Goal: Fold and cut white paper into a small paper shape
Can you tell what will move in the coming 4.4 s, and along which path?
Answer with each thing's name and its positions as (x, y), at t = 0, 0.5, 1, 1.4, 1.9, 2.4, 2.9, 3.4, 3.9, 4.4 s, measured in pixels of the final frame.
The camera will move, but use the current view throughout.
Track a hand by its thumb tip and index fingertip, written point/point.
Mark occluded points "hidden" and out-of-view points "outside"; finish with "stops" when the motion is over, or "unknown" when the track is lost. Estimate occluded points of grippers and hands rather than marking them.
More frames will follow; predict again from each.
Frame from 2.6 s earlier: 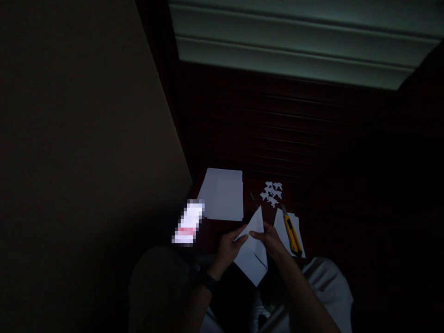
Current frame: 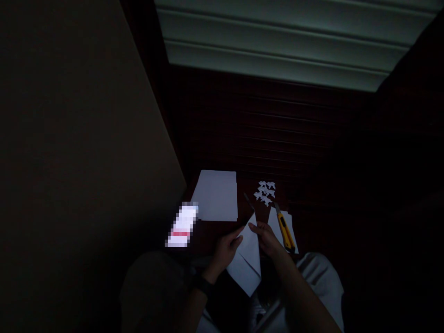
left hand: (242, 237)/(245, 227) (242, 238)/(245, 226) (243, 233)/(245, 223) (245, 227)/(246, 217) (244, 226)/(244, 214) (245, 231)/(244, 221) stops
right hand: (253, 226)/(250, 227) (252, 225)/(249, 227) (249, 228)/(247, 229) (247, 230)/(247, 233) (246, 231)/(246, 234) (252, 226)/(249, 226) (252, 227)/(249, 226) (251, 222)/(250, 223) (252, 218)/(252, 218) (252, 215)/(252, 215)

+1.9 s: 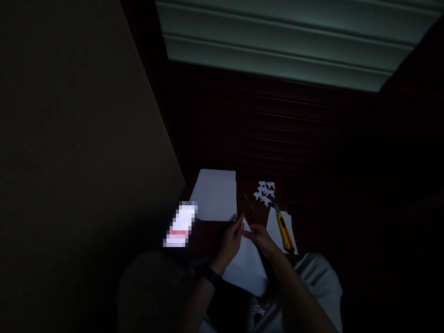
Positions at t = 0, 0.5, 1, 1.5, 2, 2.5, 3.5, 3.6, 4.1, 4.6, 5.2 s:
left hand: (243, 226)/(244, 214) (244, 231)/(244, 221) (243, 231)/(246, 222) (244, 232)/(246, 222) (244, 231)/(246, 221) (244, 232)/(246, 221) (245, 234)/(246, 221) (245, 234)/(246, 221) (245, 234)/(246, 221) (248, 236)/(248, 232) (246, 236)/(247, 233)
right hand: (246, 232)/(246, 235) (251, 226)/(248, 226) (251, 227)/(248, 226) (250, 222)/(249, 223) (251, 219)/(251, 219) (251, 216)/(252, 215) stops

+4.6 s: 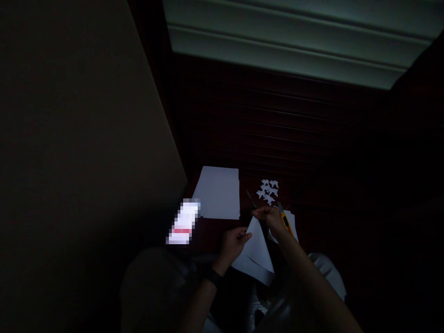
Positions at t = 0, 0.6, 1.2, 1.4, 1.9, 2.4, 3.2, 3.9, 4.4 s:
left hand: (251, 234)/(252, 231) (250, 234)/(250, 231) (250, 235)/(249, 235) (250, 235)/(250, 235) (249, 233)/(249, 236) (246, 229)/(246, 236) (248, 230)/(249, 233) (245, 227)/(246, 229) (242, 220)/(244, 221)
right hand: (255, 214)/(256, 212) (254, 213)/(255, 216) (253, 210)/(253, 214) (252, 210)/(253, 215) (252, 219)/(255, 224) (251, 221)/(254, 227) (255, 220)/(257, 228) (253, 221)/(254, 227) (248, 230)/(249, 235)

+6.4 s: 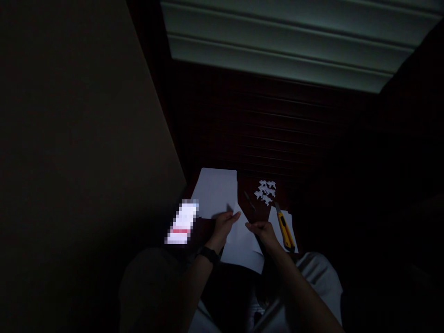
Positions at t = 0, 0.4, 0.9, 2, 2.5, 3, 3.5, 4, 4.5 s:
folded white paper sheet: (242, 244) (242, 245) (240, 244) (238, 237) (246, 239) (239, 236) (241, 235) (252, 244) (251, 240)
left hand: (240, 215)/(241, 218) (241, 217)/(243, 220) (238, 215)/(242, 217) (229, 208)/(231, 212) (239, 212)/(242, 215) (234, 208)/(236, 211) (233, 209)/(235, 211) (239, 225)/(239, 224) (242, 228)/(245, 230)
right hand: (250, 225)/(251, 231) (249, 226)/(250, 232) (250, 229)/(251, 235) (264, 237)/(266, 246) (251, 219)/(248, 222) (259, 233)/(256, 238) (265, 227)/(262, 222) (257, 230)/(256, 233) (258, 224)/(251, 225)

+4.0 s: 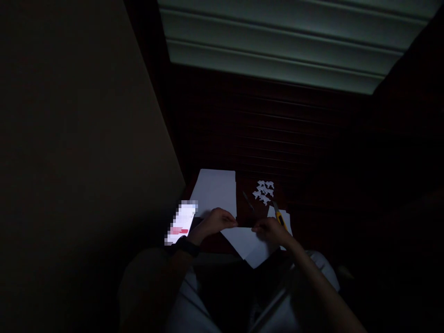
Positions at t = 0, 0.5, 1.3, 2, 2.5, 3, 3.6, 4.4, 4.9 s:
folded white paper sheet: (251, 243) (250, 240) (255, 238) (255, 242) (251, 241) (252, 207) (260, 205) (270, 203) (261, 207)
left hand: (237, 224)/(238, 223) (241, 228)/(244, 230) (228, 221)/(231, 219) (245, 227)/(245, 228) (237, 225)/(236, 227) (234, 216)/(236, 213) (237, 232)/(240, 234) (233, 234)/(234, 235) (244, 227)/(242, 221)
right hand: (256, 229)/(255, 232) (256, 224)/(250, 225) (264, 223)/(259, 224) (259, 227)/(254, 230) (279, 226)/(272, 227) (267, 222)/(269, 215) unknown

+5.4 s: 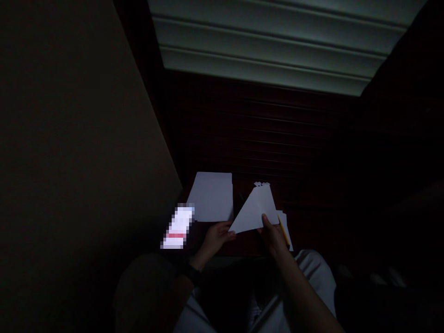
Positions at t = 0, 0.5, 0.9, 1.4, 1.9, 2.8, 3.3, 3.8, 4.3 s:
folded white paper sheet: (257, 209) (251, 213) (252, 213) (250, 216) (244, 225) (248, 227) (250, 233) stops
left hand: (235, 233)/(234, 224) (239, 239)/(236, 214) (241, 239)/(236, 213) (242, 236)/(242, 221) (233, 221)/(236, 219) (230, 220)/(233, 220) (230, 225)/(234, 223) (230, 223)/(232, 222) (227, 213)/(231, 208)
right hand: (265, 218)/(264, 214) (258, 222)/(259, 216) (257, 222)/(258, 216) (258, 221)/(260, 213) (252, 229)/(251, 226) (259, 223)/(255, 218) (261, 226)/(257, 224) (261, 223)/(259, 221) (261, 222)/(255, 214)

